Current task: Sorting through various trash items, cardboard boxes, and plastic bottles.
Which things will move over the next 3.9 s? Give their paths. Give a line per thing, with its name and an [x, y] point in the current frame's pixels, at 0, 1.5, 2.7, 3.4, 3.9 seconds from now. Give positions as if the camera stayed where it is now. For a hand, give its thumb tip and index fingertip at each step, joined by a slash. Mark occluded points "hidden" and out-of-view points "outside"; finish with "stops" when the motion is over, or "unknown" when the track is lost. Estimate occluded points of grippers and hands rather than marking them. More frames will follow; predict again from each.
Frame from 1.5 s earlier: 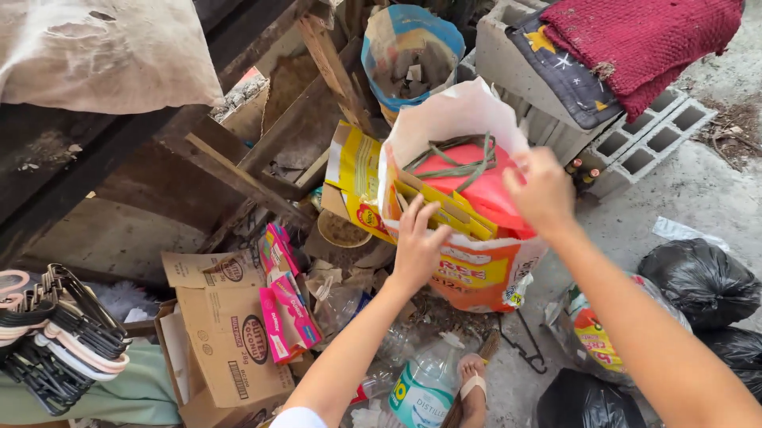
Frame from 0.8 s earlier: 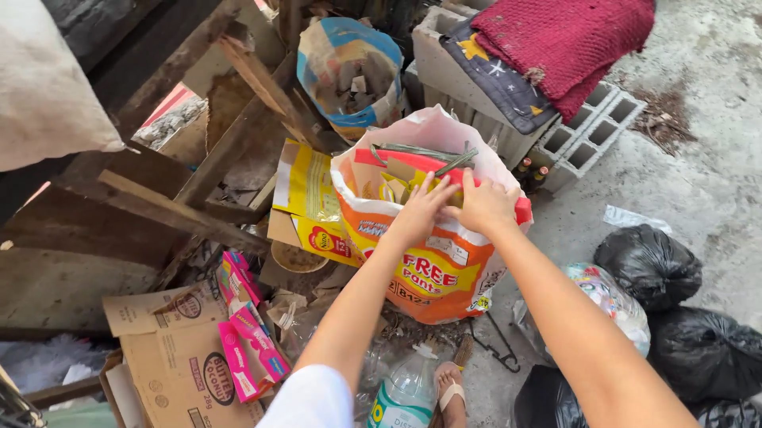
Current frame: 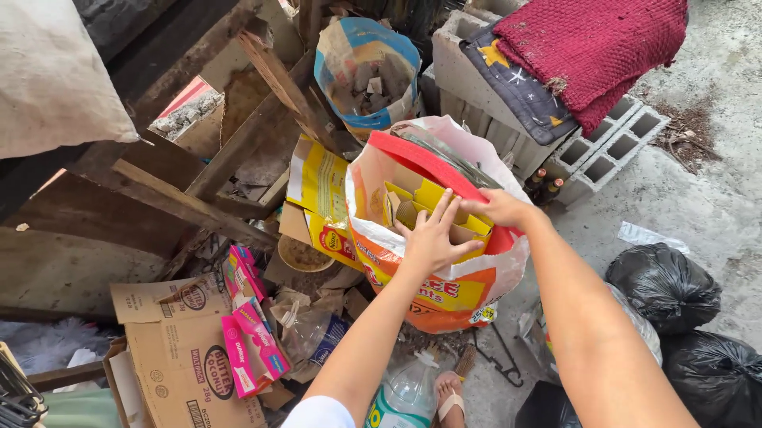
white and orange diaper sack: [438, 232] [427, 244] [419, 247] [436, 239] [438, 247]
folded yellow cardboard box: [435, 214] [386, 268] [392, 270] [390, 264] [391, 291]
flat red panel with green straps: [438, 172] [428, 224] [399, 212] [401, 203] [385, 204]
left hand: [481, 245]/[457, 195] [431, 283]/[424, 274] [480, 281]/[457, 239] [452, 258]/[450, 237] [434, 233]/[438, 215]
right hand: [468, 200]/[478, 191] [442, 285]/[436, 273] [488, 267]/[481, 269] [445, 196]/[466, 143] [435, 232]/[454, 196]

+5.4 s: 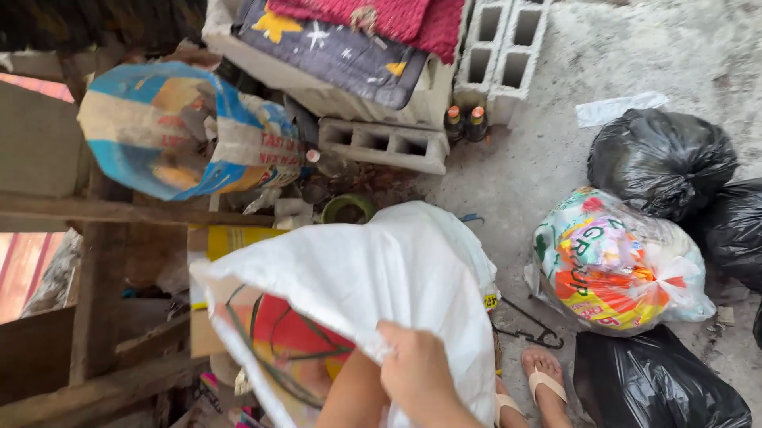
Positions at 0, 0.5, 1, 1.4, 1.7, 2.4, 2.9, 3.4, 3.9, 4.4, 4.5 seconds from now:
white and orange diaper sack: [363, 315] [335, 351] [326, 382] [297, 427] [325, 376] [377, 377] [386, 328] [416, 322] [280, 384] outside outside
folded yellow cardboard box: hidden [341, 388] [316, 416] [316, 416] [316, 416] [340, 398] [371, 351] hidden hidden hidden hidden
flat red panel with green straps: [292, 333] [265, 346] outside outside outside outside [388, 309] [417, 283] [299, 347] stops
left hand: [391, 300]/[392, 286] [372, 343]/[378, 323] outside [194, 419]/outside [194, 384]/[196, 372] outside outside outside outside/[149, 426] outside outside
right hand: [391, 364]/[372, 342] [332, 369]/[331, 340] [357, 394]/[340, 343] outside/[499, 418] [478, 383]/[494, 371] [260, 403]/[252, 329] [329, 384]/[301, 327] [351, 382]/[336, 356] outside/[343, 413] outside outside

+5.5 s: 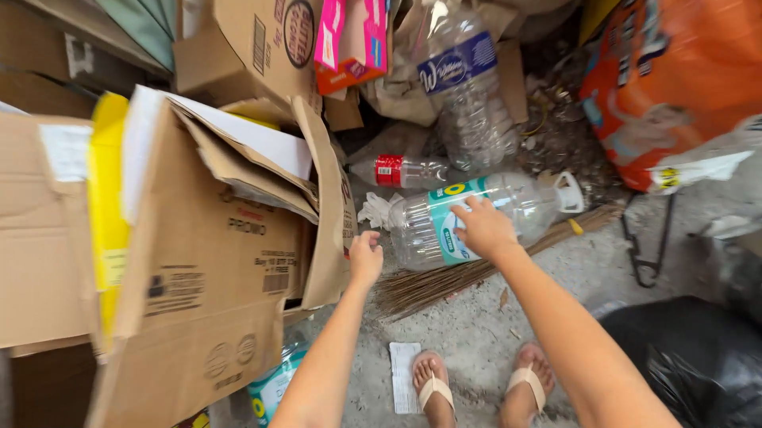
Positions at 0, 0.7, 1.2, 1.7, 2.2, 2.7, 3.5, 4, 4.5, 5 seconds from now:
crumpled white tissue: [379, 210] [376, 202] [383, 204] [476, 156] hidden outside outside outside hidden hidden
left hand: [378, 245]/[377, 233] [392, 220]/[384, 200] [385, 215]/[378, 205] [460, 182]/[451, 163] unknown
right hand: [456, 235]/[452, 210] [462, 219]/[442, 205] [476, 218]/[455, 202] [595, 251]/[583, 215] unknown

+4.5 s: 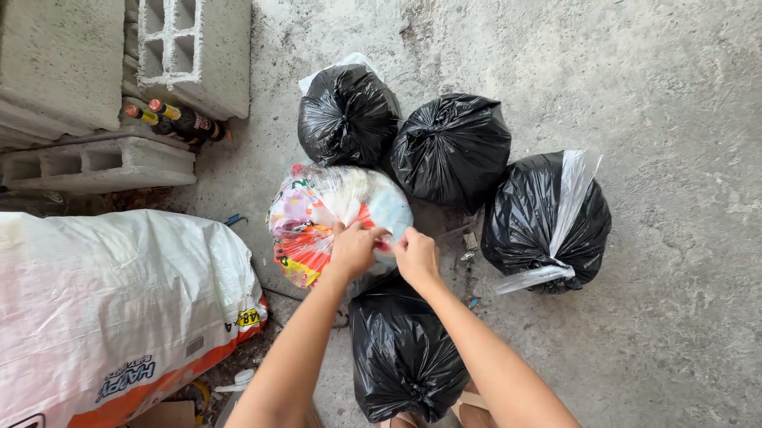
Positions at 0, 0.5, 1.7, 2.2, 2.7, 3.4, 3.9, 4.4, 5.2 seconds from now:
left hand: [373, 245]/[384, 231] [287, 303]/[271, 264] outside outside outside outside outside outside outside
right hand: [399, 240]/[405, 243] [278, 264]/[278, 257] unknown

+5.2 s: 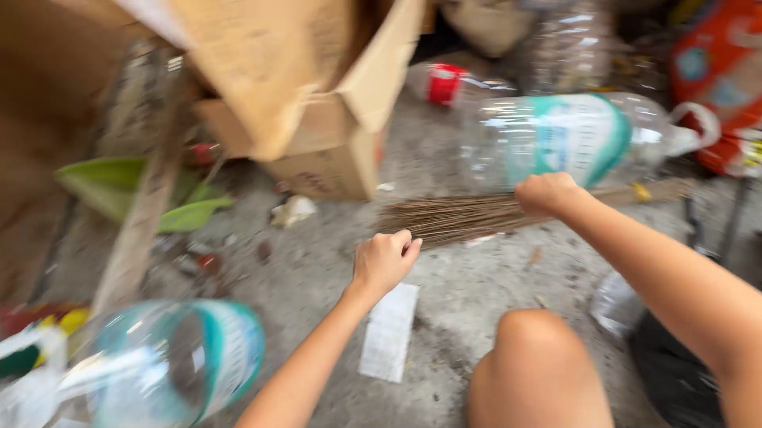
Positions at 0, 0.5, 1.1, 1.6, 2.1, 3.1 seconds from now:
large clear water jug with teal label: [161, 363] [161, 363] [161, 363] [161, 363] [161, 363] outside
large clear water jug with teal label: [566, 140] [566, 140] [507, 128] [432, 187] [233, 225] [247, 294]
left hand: [417, 243]/[403, 252] [468, 233]/[469, 225] [451, 199]/[451, 165] [246, 229]/[214, 167] [24, 328]/outside outside
right hand: [524, 206]/[528, 204] [649, 180]/[658, 187] [705, 54]/[700, 73] [331, 152]/[378, 170] [32, 291]/[61, 285] [67, 387]/[12, 400]

